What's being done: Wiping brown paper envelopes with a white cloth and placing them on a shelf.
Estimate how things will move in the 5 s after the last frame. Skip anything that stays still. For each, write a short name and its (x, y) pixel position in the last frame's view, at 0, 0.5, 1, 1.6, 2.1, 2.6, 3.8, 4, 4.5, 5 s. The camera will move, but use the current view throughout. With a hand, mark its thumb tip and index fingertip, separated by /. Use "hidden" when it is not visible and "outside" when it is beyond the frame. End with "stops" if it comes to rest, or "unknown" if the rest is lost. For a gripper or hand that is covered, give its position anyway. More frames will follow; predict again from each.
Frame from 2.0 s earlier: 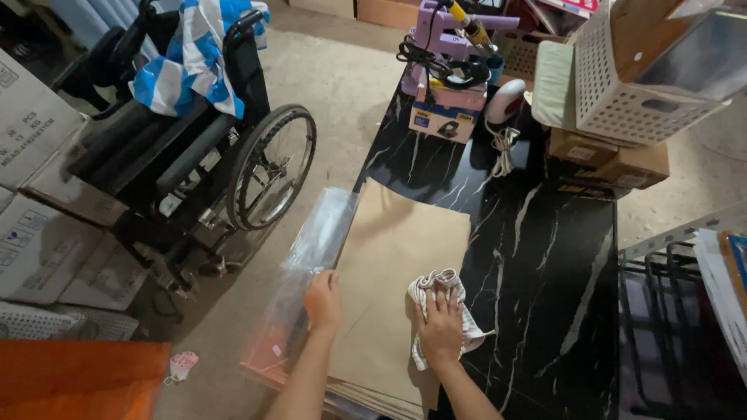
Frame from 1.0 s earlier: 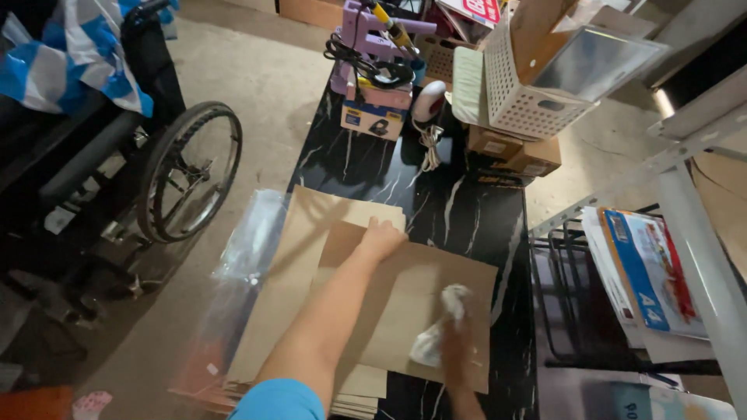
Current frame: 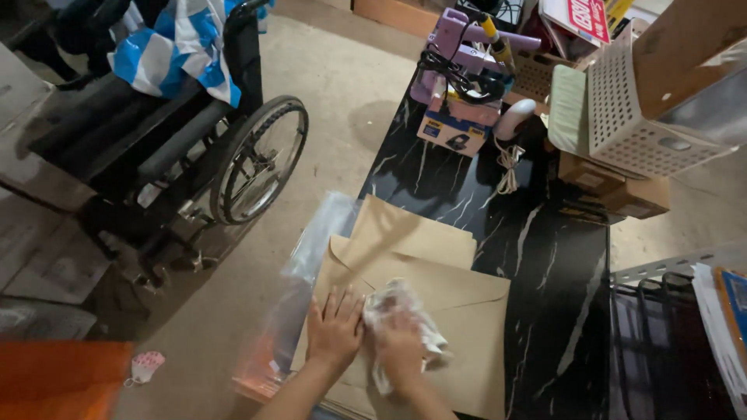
white cloth: (403, 327) (387, 307) (371, 296) (376, 304) (353, 276) (376, 282) (396, 304) (441, 284) (419, 273) (436, 327)
brown paper envelope: (409, 329) (406, 325) (406, 325) (407, 329) (415, 316) (419, 318) (417, 319) (417, 316) (419, 317) (416, 324)
left hand: (362, 325)/(360, 298) (356, 320)/(353, 296) (348, 312)/(340, 294) (338, 309)/(337, 294) (331, 312)/(332, 293) (332, 312)/(334, 291) (330, 317)/(332, 295) (334, 316)/(334, 295) (333, 316)/(333, 297) (335, 320)/(336, 301)
right hand: (381, 336)/(383, 314) (376, 305)/(379, 285) (358, 297)/(358, 278) (367, 313)/(364, 291) (340, 278)/(347, 255) (363, 284)/(371, 268) (377, 312)/(388, 285) (416, 277)/(429, 265) (400, 267)/(415, 250) (417, 325)/(426, 305)

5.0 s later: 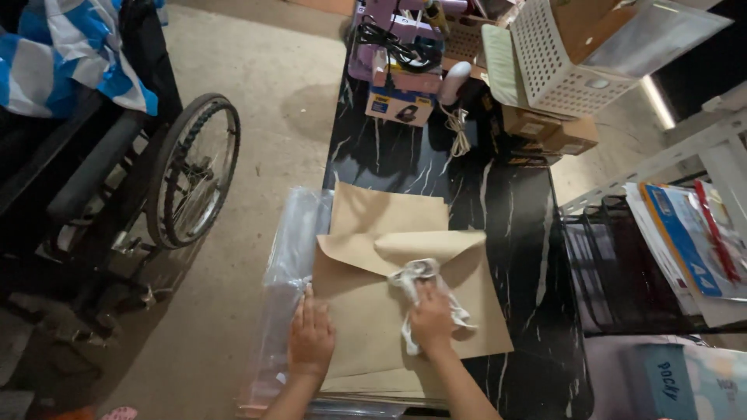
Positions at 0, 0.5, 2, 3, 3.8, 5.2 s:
white cloth: (427, 301) (475, 309) (356, 316) (413, 245) (353, 313) (495, 321)
brown paper envelope: (409, 303) (404, 304) (411, 295) (409, 286) (409, 289) (401, 300)
left hand: (327, 320)/(324, 301) (328, 318)/(324, 300) (322, 317)/(319, 301) (325, 323)/(320, 299) (321, 316)/(319, 298) (317, 233)/(307, 220)
right hand: (408, 304)/(413, 283) (448, 313)/(456, 296) (351, 332)/(342, 305) (397, 246)/(408, 234) (348, 321)/(350, 296) (480, 318)/(494, 300)

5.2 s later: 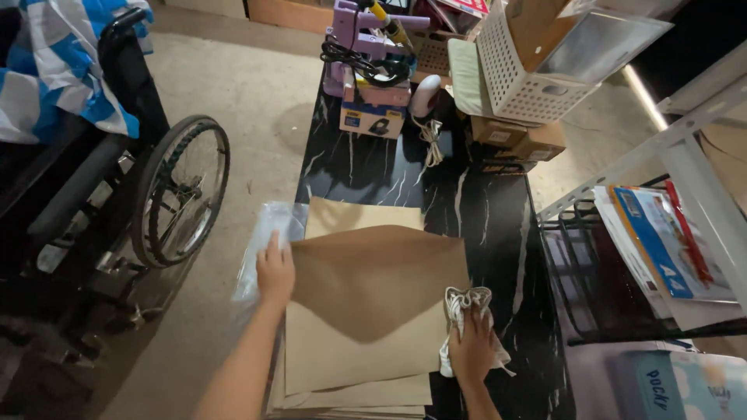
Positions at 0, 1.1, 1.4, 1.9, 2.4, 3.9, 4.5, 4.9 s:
white cloth: (470, 327) (442, 276) (517, 301) (516, 253) (398, 287) (440, 271) (371, 283) (386, 292)
brown paper envelope: (373, 309) (388, 253) (442, 317) (395, 323) (383, 309) (382, 314) (389, 313) (392, 310)
left hand: (287, 246)/(277, 233) (433, 349)/(433, 314) (350, 256)/(321, 218) (320, 275)/(322, 270) (310, 312)/(303, 288) (304, 320)/(302, 296) (302, 319)/(301, 304) (302, 320)/(305, 307)
right hand: (455, 324)/(469, 305) (430, 265)/(422, 259) (505, 315)/(492, 307) (502, 246)/(510, 242) (372, 305)/(384, 280) (423, 272)/(436, 262) (350, 299)/(355, 280) (363, 307)/(371, 290)

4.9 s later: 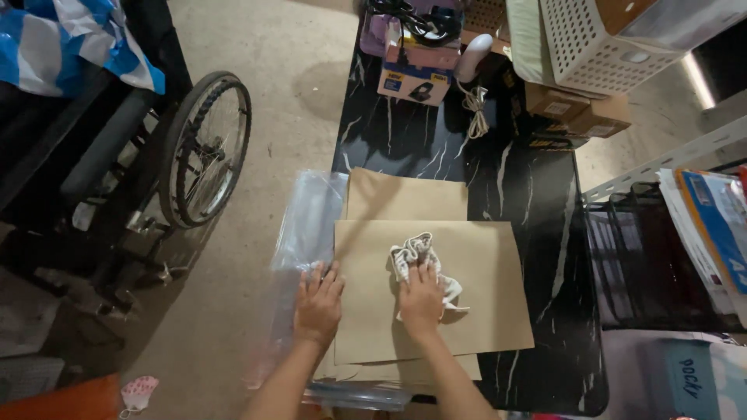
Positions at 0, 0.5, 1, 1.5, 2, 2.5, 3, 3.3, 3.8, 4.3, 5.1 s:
white cloth: (424, 271) (456, 295) (492, 311) (498, 309) (387, 267) (403, 240) (447, 269) (512, 314) (530, 329) (491, 328) (518, 373)
brown paper envelope: (430, 289) (426, 292) (424, 294) (429, 293) (433, 289) (432, 287) (430, 290) (425, 301) (424, 309) (407, 224) outside
left hand: (339, 291)/(342, 278) (342, 288)/(339, 279) (353, 301)/(337, 280) (351, 297)/(340, 276) (342, 294)/(341, 280) (339, 290)/(338, 278) (342, 288)/(340, 274) (340, 292)/(340, 271) (359, 250)/(354, 227) (319, 194)/(325, 191) (550, 274)/(564, 232)
right hand: (399, 283)/(408, 267) (427, 299)/(437, 281) (470, 308)/(483, 298) (478, 311)/(493, 292) (381, 282)/(384, 261) (387, 247)/(395, 226) (433, 273)/(442, 260) (492, 311)/(503, 296) (511, 323)/(529, 309) (466, 315)/(486, 299) outside

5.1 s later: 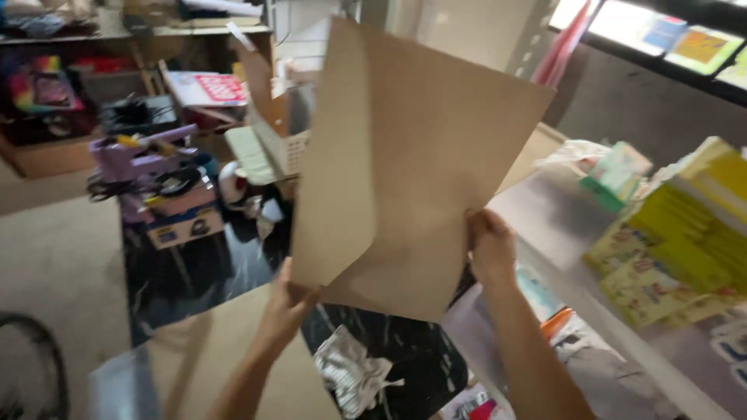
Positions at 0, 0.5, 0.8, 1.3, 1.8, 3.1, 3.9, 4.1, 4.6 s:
white cloth: (353, 371) (353, 371) (353, 371) (353, 371) (353, 371) (294, 350) (287, 328) (282, 321) (248, 327)
brown paper envelope: (403, 175) (486, 139) (474, 135) (468, 121) (468, 121) hidden hidden hidden hidden
brown paper envelope: (216, 367) (216, 367) (216, 367) (216, 367) (216, 367) (233, 382) (261, 358) (249, 357) (250, 357)
left hand: (322, 286)/(306, 255) (421, 158)/(414, 146) (412, 147)/(401, 134) (410, 151)/(400, 135) (253, 295)/(243, 288) (169, 409)/(173, 397) (220, 413)/(190, 402) (214, 410)/(187, 396) (218, 407)/(191, 393)
right hand: (473, 217)/(465, 228) (536, 160)/(533, 162) (514, 154)/(526, 143) (474, 165)/(481, 167) (397, 205)/(394, 191) (295, 336)/(279, 328) (283, 343)/(276, 317) (274, 332)/(270, 330) (248, 342)/(244, 325)

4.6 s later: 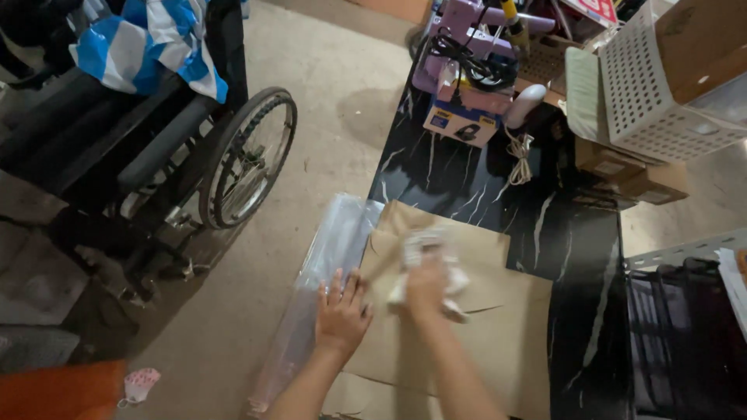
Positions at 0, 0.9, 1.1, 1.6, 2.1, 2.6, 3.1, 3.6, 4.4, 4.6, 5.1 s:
white cloth: (430, 268) (490, 313) (473, 315) (496, 315) (460, 282) (539, 314) (495, 331) (456, 338) (422, 343) (495, 372) (500, 359)
brown paper envelope: (449, 329) (490, 336) (500, 345) (515, 347) (488, 335) (497, 335) (495, 361) (506, 379) (514, 381) (533, 390) (538, 385)
left hand: (369, 307)/(362, 278) (371, 308)/(356, 279) (372, 308)/(356, 280) (375, 310)/(360, 277) (373, 305)/(373, 281) (371, 306)/(373, 283) (369, 309)/(367, 291) (359, 306)/(369, 290) (368, 317)/(372, 285) (366, 320)/(372, 283) (360, 344)/(369, 290)
right hand: (414, 274)/(422, 258) (481, 310)/(489, 292) (459, 313)/(465, 304) (481, 307)/(492, 296) (439, 279)/(450, 268) (519, 307)/(540, 297) (471, 330)/(479, 308) (423, 347)/(437, 319) (400, 359)/(414, 334) (479, 364)/(499, 342) (492, 361)/(504, 335)

